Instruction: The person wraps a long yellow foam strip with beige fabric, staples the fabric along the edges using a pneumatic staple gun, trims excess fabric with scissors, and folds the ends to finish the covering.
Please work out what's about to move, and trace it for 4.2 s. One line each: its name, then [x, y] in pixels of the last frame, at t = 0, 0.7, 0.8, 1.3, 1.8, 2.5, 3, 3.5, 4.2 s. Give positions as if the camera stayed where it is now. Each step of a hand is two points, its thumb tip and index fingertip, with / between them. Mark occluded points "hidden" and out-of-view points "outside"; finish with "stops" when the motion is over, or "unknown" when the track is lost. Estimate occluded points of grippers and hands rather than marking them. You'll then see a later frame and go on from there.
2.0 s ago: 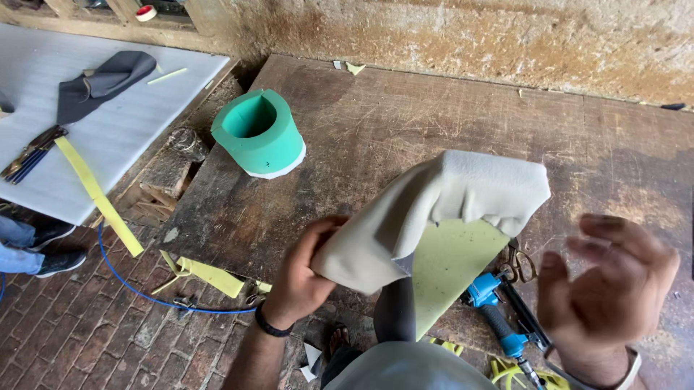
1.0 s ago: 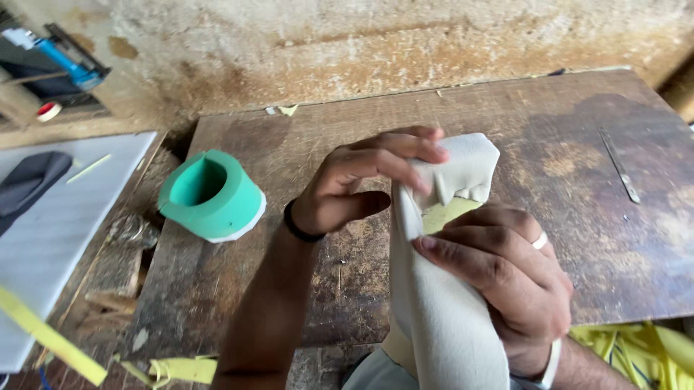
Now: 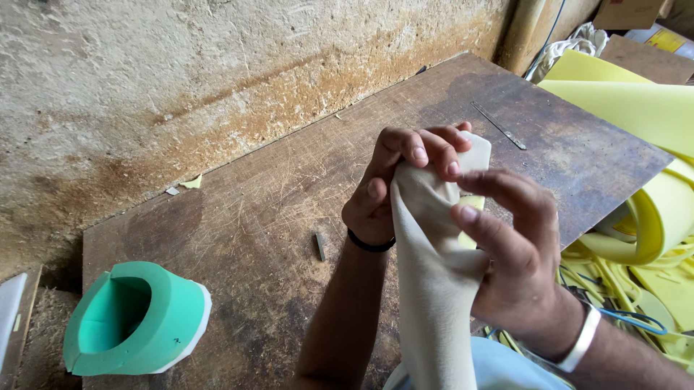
long foam-padded panel wrapped in beige fabric: [436, 249] [446, 272] [452, 268] [478, 257] [534, 306] [625, 274] [575, 253] [490, 236] [447, 230]
left hand: [378, 189]/[421, 178] [416, 218]/[447, 200] [423, 221]/[451, 202] [454, 218]/[464, 201] [527, 250]/[550, 223] [566, 261]/[591, 196] [579, 221]/[546, 200] [471, 213]/[465, 164] [449, 220]/[458, 152]
right hand: [415, 246]/[460, 203] [468, 298]/[467, 239] [486, 310]/[482, 247] [511, 278]/[515, 243] [612, 301]/[627, 263] outside outside [542, 235]/[529, 188] [527, 180]/[537, 189]

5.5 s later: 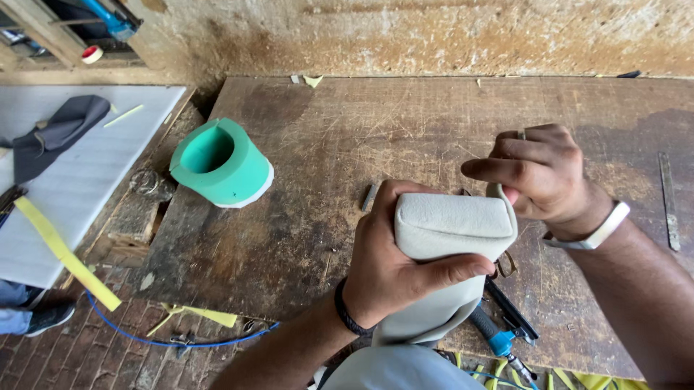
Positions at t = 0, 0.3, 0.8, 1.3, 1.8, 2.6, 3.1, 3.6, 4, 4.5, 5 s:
long foam-padded panel wrapped in beige fabric: [447, 244] [437, 266] [437, 289] [454, 347] [398, 337] outside [228, 382] [231, 376] [251, 389] [234, 345] [227, 375]
left hand: [477, 275]/[433, 205] [418, 210]/[423, 211] [402, 219]/[425, 222] [500, 322]/[447, 258] [361, 233]/[366, 243] [109, 298]/[168, 286] [75, 268]/[142, 260] [60, 238]/[131, 251] [63, 286]/[160, 220] [56, 355]/[39, 315] outside
right hand: [497, 204]/[474, 169] [473, 189]/[459, 178] [494, 211]/[474, 215] [506, 236]/[485, 240] [431, 220]/[417, 242] [243, 289]/[224, 305] [204, 317]/[191, 291] [240, 260]/[215, 233] [285, 348]/[209, 263] [217, 383]/[219, 268] outside/[229, 288]

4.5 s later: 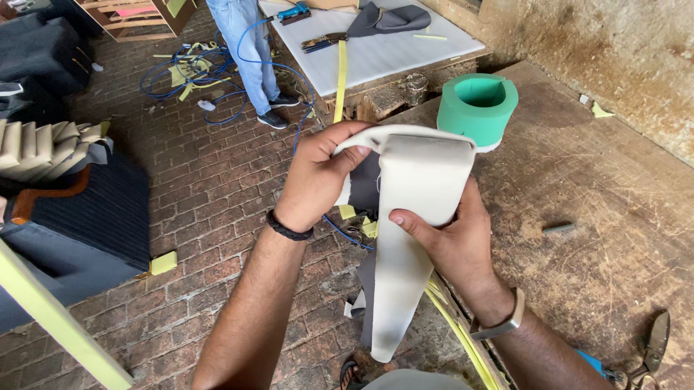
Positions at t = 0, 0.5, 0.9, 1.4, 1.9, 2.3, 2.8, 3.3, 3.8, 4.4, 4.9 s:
long foam-padded panel wrapped in beige fabric: [412, 211] [410, 214] [410, 220] [421, 223] [435, 224] [445, 228] [477, 206] [499, 191] [508, 159] [463, 148] [486, 147]
left hand: [371, 147]/[377, 129] [382, 116]/[397, 104] [375, 112]/[392, 104] [385, 122]/[390, 115] [385, 127]/[421, 143] [400, 118]/[426, 145] [432, 209]/[452, 210] [463, 191]/[449, 172] [425, 235]/[419, 217] [456, 209]/[433, 180] [472, 215]/[441, 178]
right hand: [394, 216]/[434, 177] [391, 226]/[442, 186] [402, 246]/[425, 193] [408, 253]/[430, 201] [422, 254]/[445, 198] [423, 271]/[444, 215] [442, 283]/[458, 249] [467, 232]/[480, 212] [489, 216]/[485, 194] [469, 206]/[438, 173] [497, 207]/[470, 182]

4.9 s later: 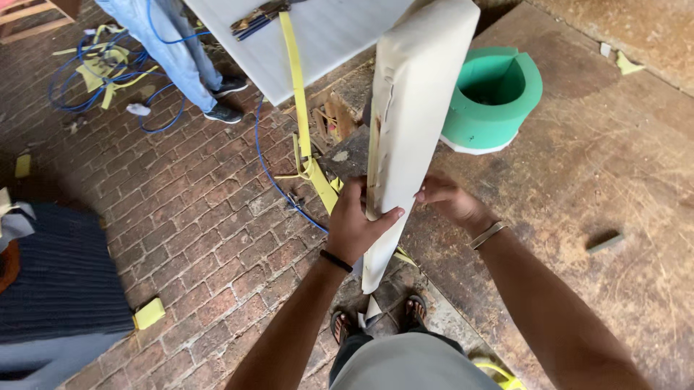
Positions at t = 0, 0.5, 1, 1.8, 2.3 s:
long foam-padded panel wrapped in beige fabric: [403, 146] [443, 142] [444, 154] [449, 162] [396, 168]
left hand: [399, 213]/[369, 183] [420, 226]/[394, 195] [430, 235]/[398, 195] [376, 267]/[356, 241] [407, 298]/[391, 276]
right hand: [420, 199]/[400, 173] [449, 228]/[437, 215] [473, 248]/[463, 238] [435, 294]/[431, 287] [525, 327]/[535, 316]

